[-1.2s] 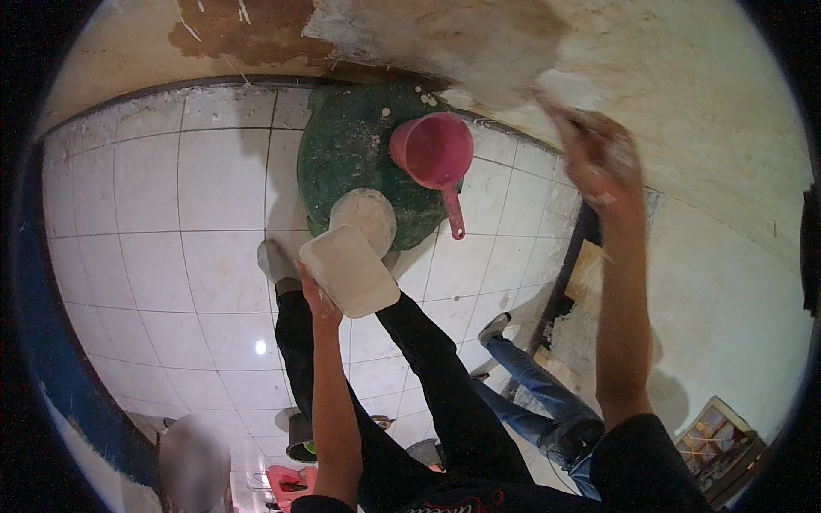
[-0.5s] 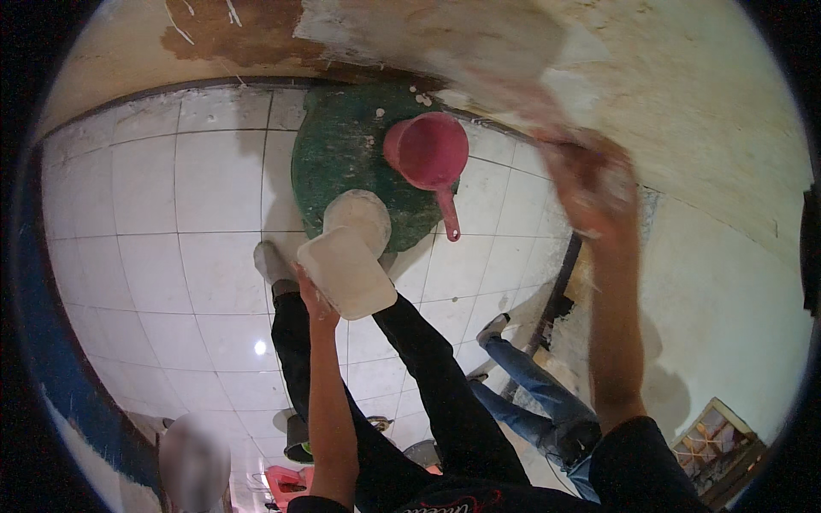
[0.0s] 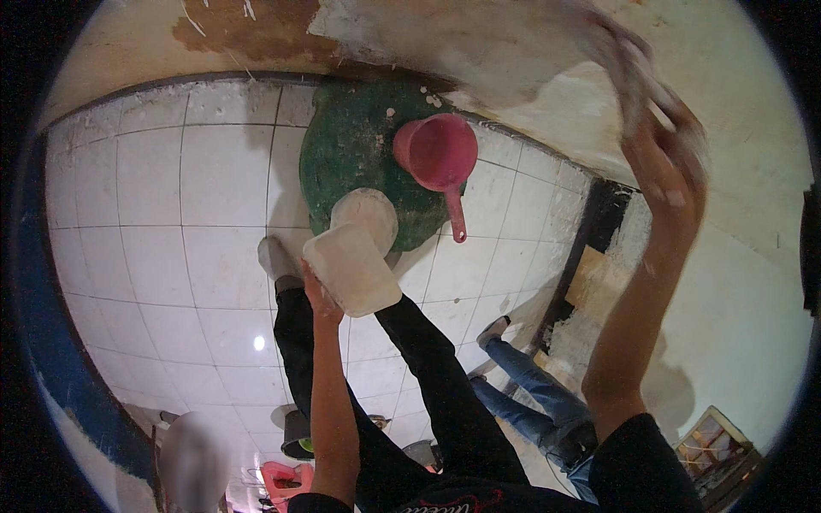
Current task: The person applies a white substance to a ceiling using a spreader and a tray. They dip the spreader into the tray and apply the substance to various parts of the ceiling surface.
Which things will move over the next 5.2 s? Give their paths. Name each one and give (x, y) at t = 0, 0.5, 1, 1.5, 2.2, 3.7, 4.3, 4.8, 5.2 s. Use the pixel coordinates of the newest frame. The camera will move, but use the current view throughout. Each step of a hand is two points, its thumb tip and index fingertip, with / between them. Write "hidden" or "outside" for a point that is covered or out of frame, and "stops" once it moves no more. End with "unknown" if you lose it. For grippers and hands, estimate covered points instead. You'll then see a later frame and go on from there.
white rectangular plastic tray: (353, 271) (352, 273) (354, 275) (352, 275) (360, 273) (353, 276) (345, 270) (312, 315) (315, 319)
putty-smeared red spreader: (611, 49) (469, 81) (496, 116) (577, 100) (615, 82) (623, 81) (560, 143) (501, 127) (569, 99)
left hand: (302, 263)/(326, 243) (297, 265)/(323, 246) (300, 265)/(326, 246) (300, 266)/(327, 247) (311, 262)/(332, 246) (302, 264)/(325, 247) (296, 263)/(312, 239) (250, 302)/(281, 276) (256, 310)/(285, 287)
right hand: (649, 86)/(617, 47) (514, 78)/(492, 66) (541, 120)/(506, 101) (580, 112)/(552, 88) (646, 120)/(625, 91) (657, 102)/(637, 85) (585, 172)/(576, 159) (528, 133)/(510, 128) (599, 103)/(578, 90)

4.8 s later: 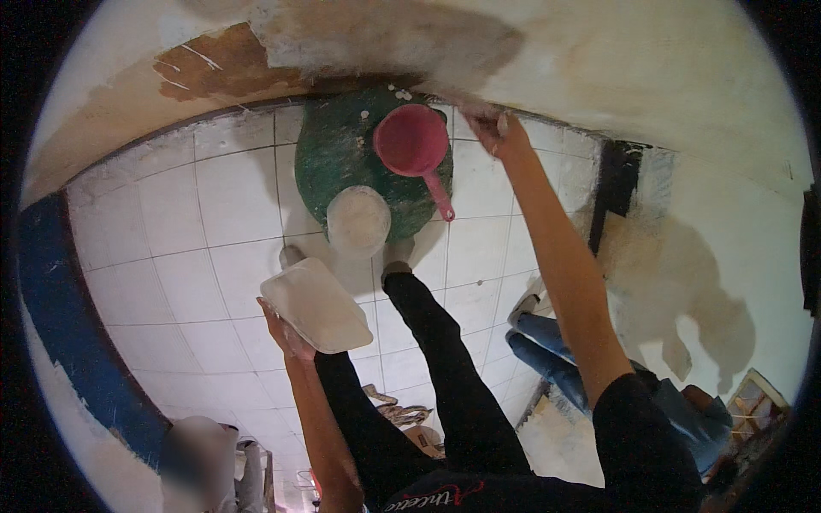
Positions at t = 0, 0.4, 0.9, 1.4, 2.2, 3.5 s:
white rectangular plastic tray: (317, 305) (322, 310) (345, 314) (361, 304) (352, 315) (339, 323)
putty-smeared red spreader: (467, 105) (518, 62) (526, 135) (483, 97) (532, 124) (548, 47)
left hand: (262, 299)/(287, 274) (269, 306)/(294, 284) (290, 307)/(314, 285) (297, 302)/(323, 282) (299, 305)/(327, 284) (284, 313)/(312, 290)
right hand: (494, 105)/(477, 105) (549, 57)/(526, 50) (562, 164)/(548, 151) (482, 94)/(472, 89) (555, 140)/(539, 128) (594, 58)/(572, 40)

